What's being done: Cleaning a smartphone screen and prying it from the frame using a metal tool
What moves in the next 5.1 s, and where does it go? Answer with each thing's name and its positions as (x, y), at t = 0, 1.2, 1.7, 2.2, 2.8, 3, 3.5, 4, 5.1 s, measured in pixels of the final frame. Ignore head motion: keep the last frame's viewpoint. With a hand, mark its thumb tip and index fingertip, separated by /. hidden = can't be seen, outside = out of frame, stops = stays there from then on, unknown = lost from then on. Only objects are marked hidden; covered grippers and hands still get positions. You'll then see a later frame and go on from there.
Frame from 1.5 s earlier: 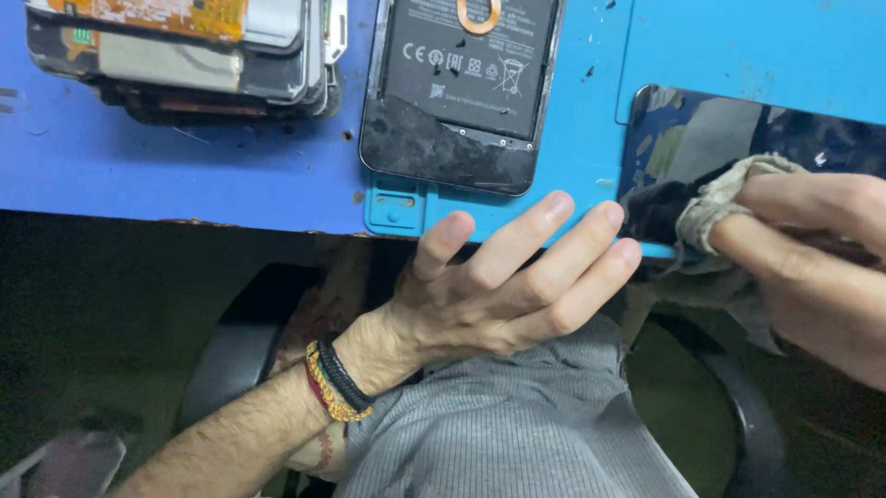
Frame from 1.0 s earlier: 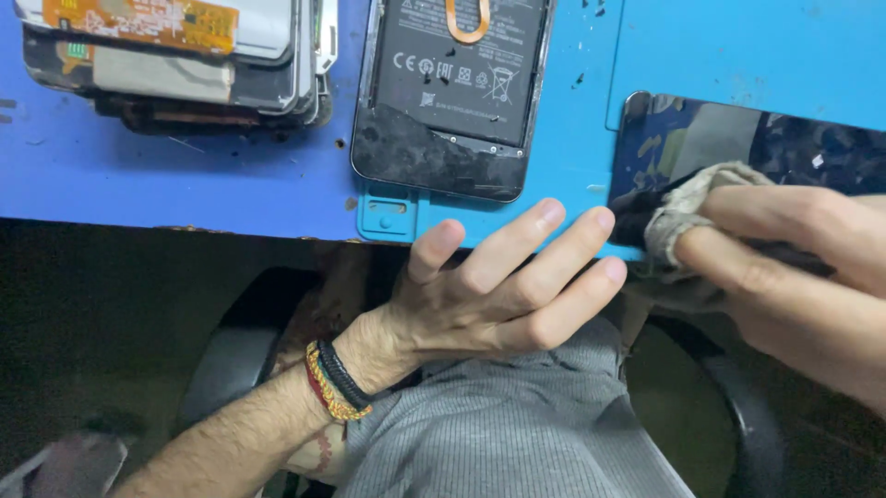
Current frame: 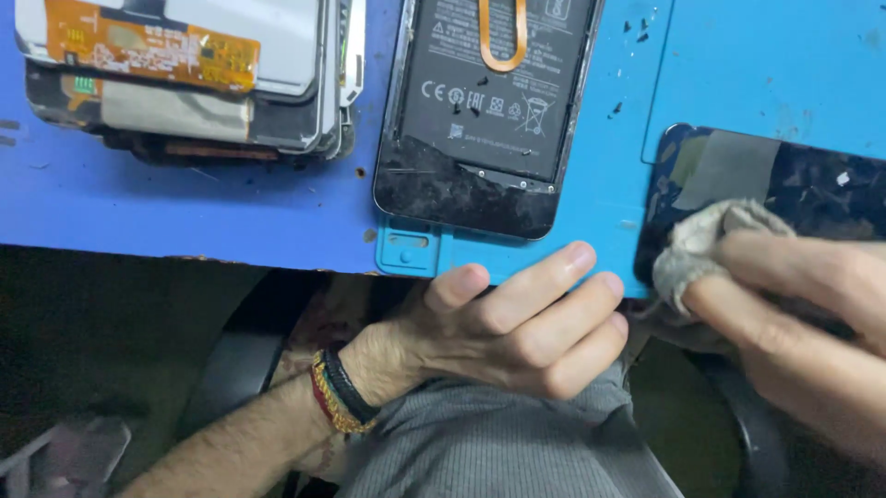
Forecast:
grey cleaning cloth: (692, 263) (672, 241) (670, 240) (661, 248) (706, 235) (728, 245) (779, 262) (673, 378) (831, 464)
left hand: (607, 323)/(616, 321) (638, 347)/(663, 314) (619, 375)/(629, 337) (609, 353)/(616, 339) (604, 345)/(622, 341) (611, 349)/(627, 344) (592, 339)/(613, 340) unknown
right hand: (775, 491)/(717, 441) (701, 235)/(677, 240) (703, 209)/(681, 246) (691, 216)/(666, 218) (753, 172)/(694, 166) (757, 264)/(722, 246) (820, 335)/(755, 291) (713, 474)/(672, 448) (866, 489)/(781, 465)

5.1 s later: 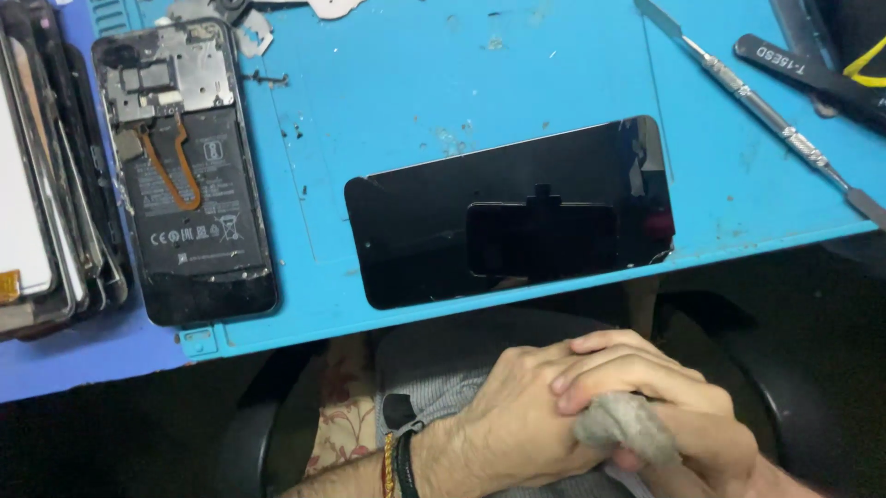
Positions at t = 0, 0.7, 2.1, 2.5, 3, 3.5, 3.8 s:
grey cleaning cloth: (626, 429) (719, 288) (776, 287) (437, 320) (527, 303) (748, 234) (379, 286)
left hand: (631, 415)/(636, 363) (435, 321)/(445, 307) (404, 360)/(396, 364) (408, 341)/(388, 346) (416, 331)/(397, 343) (413, 320)/(409, 323) (416, 328)/(395, 329)
right hand: (628, 450)/(601, 437) (757, 297)/(683, 235) (663, 324)/(654, 235) (465, 333)/(471, 309) (510, 326)/(503, 281) (725, 261)/(752, 255) (405, 290)/(435, 309)

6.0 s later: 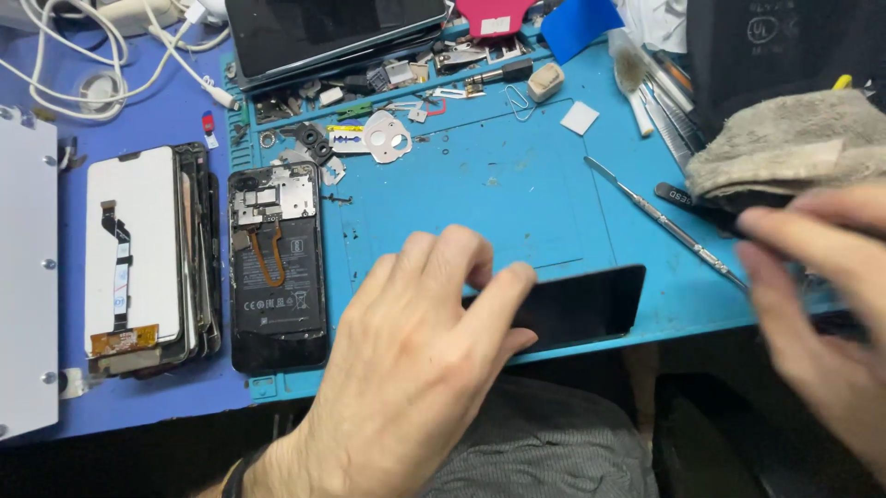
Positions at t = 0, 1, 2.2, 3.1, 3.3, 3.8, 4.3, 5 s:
black phone screen with silver back: (551, 313) (469, 273) (485, 308) stops
metal pry tool: (667, 224) (814, 227) (717, 267) (714, 256) (679, 252) (676, 246) (684, 241) (670, 244)
left hand: (524, 328)/(510, 287) (479, 318)/(481, 304) unknown

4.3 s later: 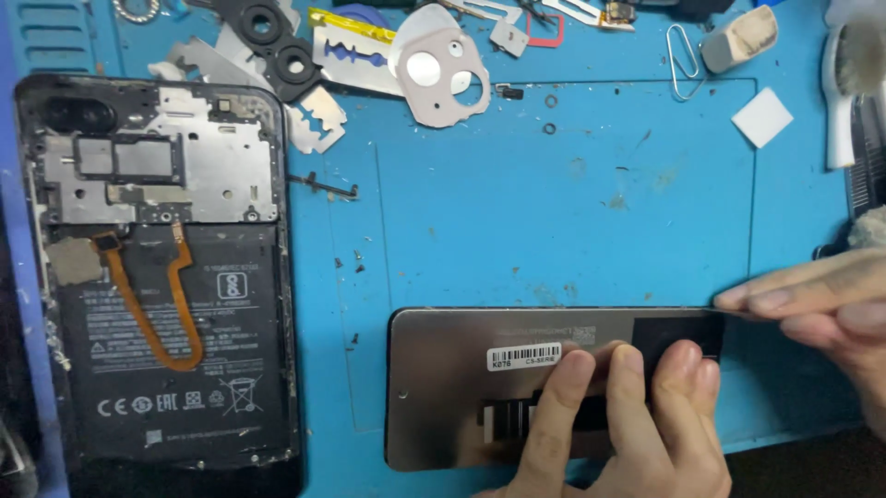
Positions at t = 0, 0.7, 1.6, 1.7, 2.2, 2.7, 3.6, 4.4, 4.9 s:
metal pry tool: (831, 321) (814, 323) (811, 329) (775, 328) (742, 334) (731, 329) (649, 339) (763, 331) (757, 338)
left hand: (715, 378)/(691, 372) (702, 382)/(693, 373) (720, 371)/(688, 370) (721, 366)/(676, 366) (711, 366)/(670, 365) (644, 357)/(662, 367) (633, 381)/(659, 365) (693, 385)/(681, 363) (663, 365)/(671, 389)
right hand: (827, 327)/(819, 311) (785, 325)/(795, 305) (799, 327)/(785, 313) (793, 335)/(757, 310) (755, 334)/(693, 303) (723, 320)/(696, 311) (644, 356)/(632, 326) (729, 318)/(699, 309) (707, 313)/(698, 326)

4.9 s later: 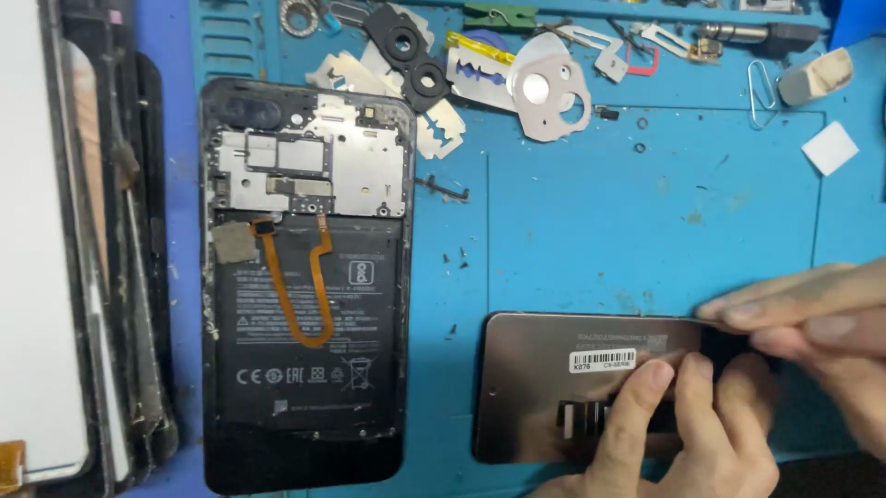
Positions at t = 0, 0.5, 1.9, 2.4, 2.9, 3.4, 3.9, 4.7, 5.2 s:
metal pry tool: (810, 346) (862, 315) (757, 332) (680, 344) (657, 347) (644, 343) (656, 356) (646, 353) (691, 351)
left hand: (722, 366)/(730, 388) (648, 421)/(722, 425) (631, 378)/(674, 384) (611, 375)/(655, 363) (644, 413)/(664, 368) (633, 401)/(651, 370) (650, 385)/(674, 374) (614, 372)/(654, 366) (641, 404)/(671, 378)
right hand: (758, 321)/(752, 333) (836, 305)/(811, 305) (726, 332)/(726, 328) (645, 332)/(643, 337) (631, 345)/(627, 339) (615, 343)/(623, 342) (622, 343)/(617, 355) (620, 335)/(612, 340) (696, 334)/(674, 339)

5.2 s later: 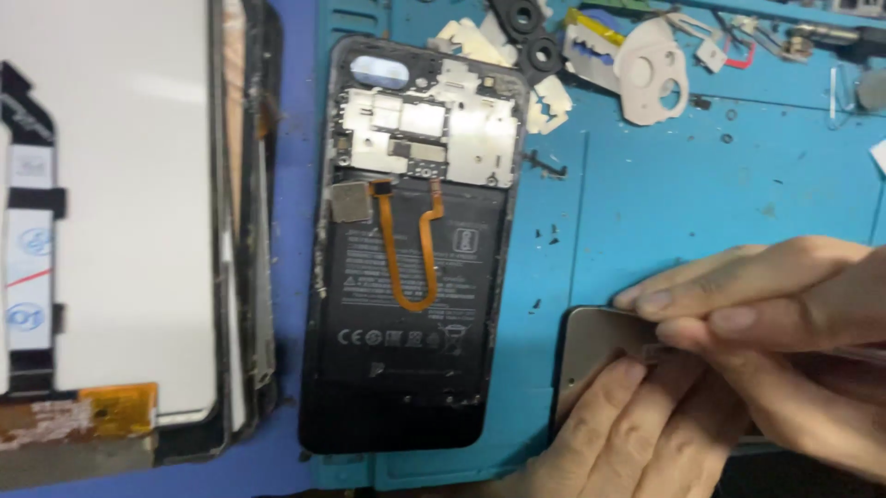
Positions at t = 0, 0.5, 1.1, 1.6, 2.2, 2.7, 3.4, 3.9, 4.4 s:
metal pry tool: (748, 340) (824, 342) (821, 327) (857, 333) (846, 333) (754, 325) (741, 316) (751, 334) outside
left hand: (714, 386)/(748, 361) (721, 404)/(766, 368) (707, 389)/(769, 374) (689, 387)/(763, 385) (703, 387)/(769, 387) (723, 391)/(742, 365) (724, 411)/(738, 371) (715, 404)/(734, 378) (720, 409)/(774, 397)
right hand: (753, 324)/(731, 329) (757, 336)/(771, 324) (763, 304)/(764, 337) (810, 324)/(806, 326) (781, 321)/(770, 329) (694, 319)/(743, 326) (694, 309)/(715, 341) (684, 332)/(725, 327) outside/(885, 303)

